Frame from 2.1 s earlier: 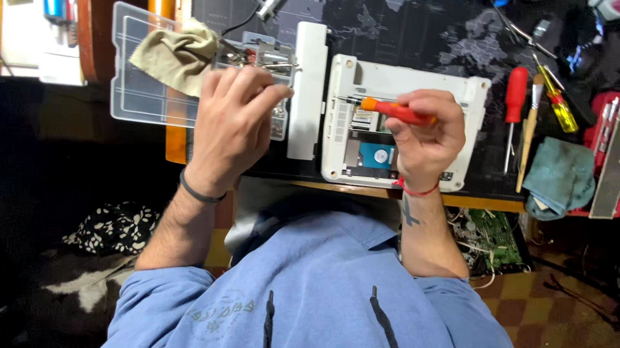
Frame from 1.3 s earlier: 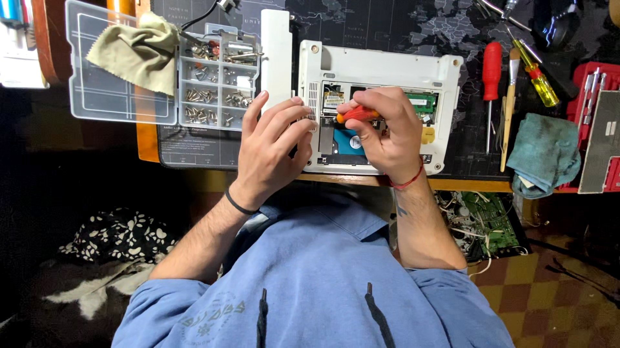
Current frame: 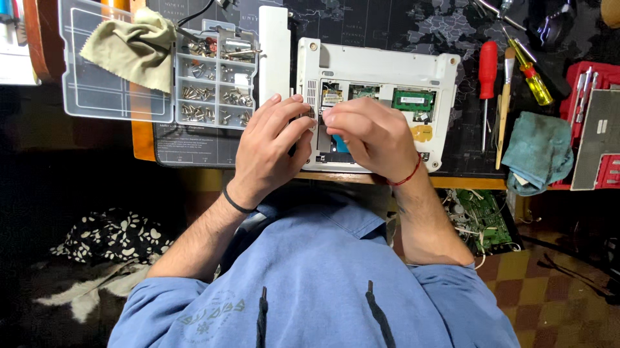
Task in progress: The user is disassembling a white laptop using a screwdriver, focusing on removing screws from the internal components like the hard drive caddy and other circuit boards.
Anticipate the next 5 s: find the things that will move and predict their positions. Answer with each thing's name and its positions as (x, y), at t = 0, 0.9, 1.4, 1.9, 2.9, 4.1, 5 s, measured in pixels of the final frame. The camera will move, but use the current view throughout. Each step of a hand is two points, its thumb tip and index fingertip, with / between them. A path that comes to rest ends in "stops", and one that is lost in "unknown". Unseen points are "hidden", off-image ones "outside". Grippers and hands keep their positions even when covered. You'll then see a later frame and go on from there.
red and orange screwdriver: (329, 115) (333, 119) (334, 119) (338, 120) (329, 117) (408, 119) (401, 118)
thin metal screwdriver bit: hidden hidden hidden hidden hidden (367, 128) (355, 119)
left hand: (310, 129)/(316, 121) (310, 129)/(315, 123) (310, 130)/(316, 122) (310, 131)/(316, 123) (309, 130)/(314, 120) (326, 138)/(330, 121) (309, 130)/(299, 136)
right hand: (331, 128)/(323, 120) (330, 122)/(321, 110) (335, 122)/(318, 108) (335, 126)/(330, 107) (326, 121)/(319, 111) (394, 126)/(415, 101) (400, 127)/(422, 117)

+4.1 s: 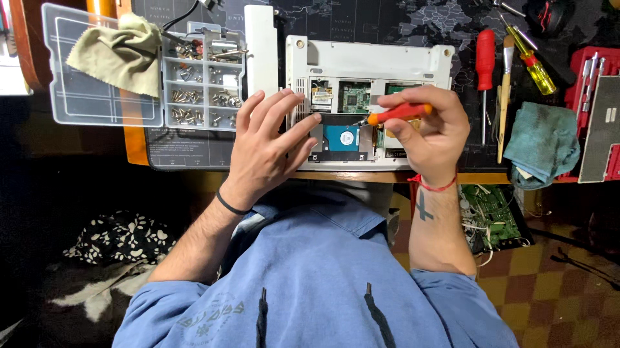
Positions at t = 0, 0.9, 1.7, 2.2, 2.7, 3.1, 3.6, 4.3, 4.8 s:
red and orange screwdriver: (397, 114) (393, 113) (402, 113) (416, 142) (418, 156) (415, 158) (414, 149) stops
thin metal screwdriver bit: (356, 125) (346, 116) (351, 121) (363, 150) (364, 162) (362, 165) (361, 154) (364, 145) (360, 149)
left hand: (317, 136)/(320, 119) (299, 128)/(290, 135) (305, 126)/(307, 116) (364, 156)/(367, 149) (367, 171)/(369, 165) (362, 173)/(367, 166) (349, 162)/(365, 159) (340, 155)/(354, 149) (350, 169)/(364, 157)
right hand: (383, 122)/(404, 95) (392, 122)/(414, 111) (405, 119)/(422, 102) (434, 147)/(431, 131) (436, 166)/(434, 144) (430, 168)/(431, 144) (430, 156)/(426, 139) (437, 154)/(429, 137) (438, 155)/(430, 139)

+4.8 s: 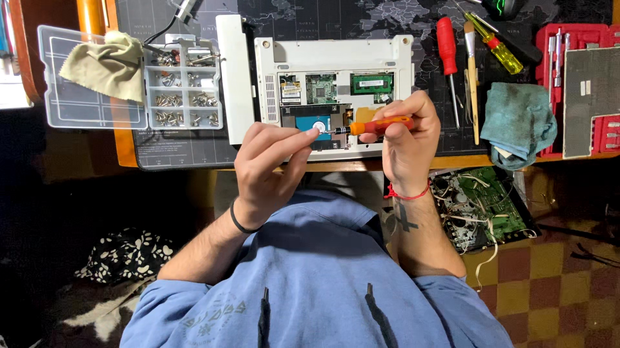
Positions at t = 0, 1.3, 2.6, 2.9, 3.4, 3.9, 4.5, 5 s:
red and orange screwdriver: (376, 126) (364, 132) (347, 136) (325, 137) (334, 108) (319, 131) (325, 135) (325, 142)
thin metal screwdriver bit: (325, 132) (316, 139) hidden (309, 112) (337, 63) (329, 85) (320, 111) (316, 115)
left hand: (308, 145)/(318, 131) (310, 138)/(308, 134) (309, 138)/(314, 130) (309, 124)/(312, 120) (305, 124)/(317, 118) (308, 118)/(313, 114) (293, 115)/(301, 122) (323, 136)/(327, 122)
right hand: (395, 128)/(393, 119) (367, 141)/(387, 121) (346, 141)/(364, 127) (319, 149)/(323, 128) (324, 123)/(332, 104) (312, 151)/(320, 128) (318, 154)/(324, 134) (318, 157)/(327, 139)

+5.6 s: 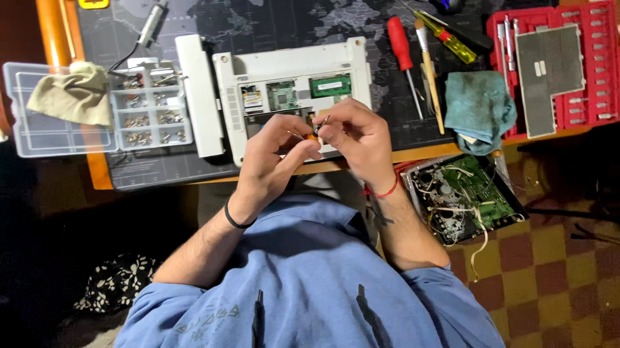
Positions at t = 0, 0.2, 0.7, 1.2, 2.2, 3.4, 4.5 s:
red and orange screwdriver: (310, 138) (335, 136) (385, 128) (387, 128) (375, 125) (386, 125) (359, 128)
thin metal screwdriver bit: (325, 120) (353, 119) (404, 114) (410, 113) (449, 98) hidden hidden
left hand: (314, 142)/(310, 130) (345, 147)/(340, 122) (389, 134)/(386, 125) (390, 136)/(387, 129) (374, 130)/(376, 119) (387, 132)/(388, 123) (368, 129)/(372, 117)
right hand: (318, 128)/(316, 118) (347, 124)/(345, 116) (410, 106)/(404, 106) (414, 111)/(405, 112) (449, 100)/(453, 92) (432, 87)/(432, 90) (401, 109)/(395, 110)

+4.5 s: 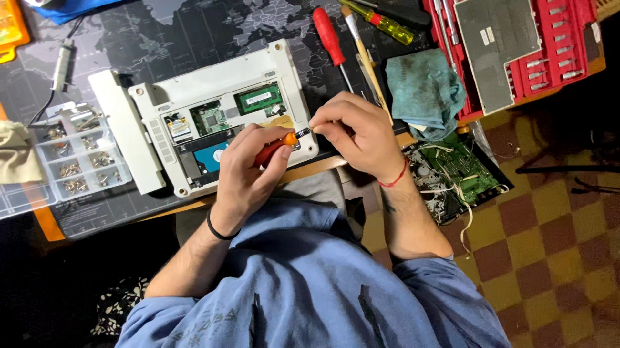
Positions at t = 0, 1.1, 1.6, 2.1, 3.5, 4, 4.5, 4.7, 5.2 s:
red and orange screwdriver: (278, 146) (238, 184) (229, 181) (221, 178) (167, 130) (168, 132) (143, 141) (145, 142) (139, 149)
short metal screwdriver bit: (312, 130) (260, 172) (244, 175) hidden hidden hidden hidden hidden hidden
left hand: (287, 146)/(291, 132) (231, 185)/(250, 178) (218, 183)/(242, 183) (224, 181)/(223, 164) (138, 172)/(156, 170) (142, 171)/(157, 167) stops
right hand: (314, 121)/(309, 123) (249, 179)/(250, 170) (239, 178)/(240, 169) (221, 184)/(218, 166) (163, 138)/(159, 105) (163, 139)/(157, 112) (134, 153)/(121, 137) (134, 154)/(123, 140) (137, 152)/(124, 146)

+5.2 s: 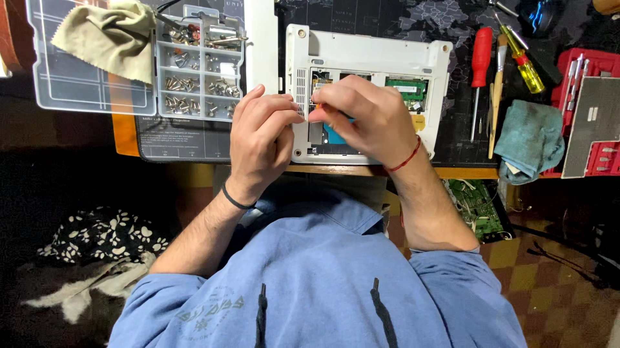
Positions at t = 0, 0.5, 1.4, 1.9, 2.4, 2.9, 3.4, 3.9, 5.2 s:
right hand: (314, 107)/(312, 97) (318, 108)/(305, 102) (322, 113)/(316, 95) (328, 105)/(314, 94) (329, 102)/(316, 82) (335, 100)/(314, 90) (335, 104)/(312, 94) (340, 109)/(318, 90) (322, 110)/(321, 84)

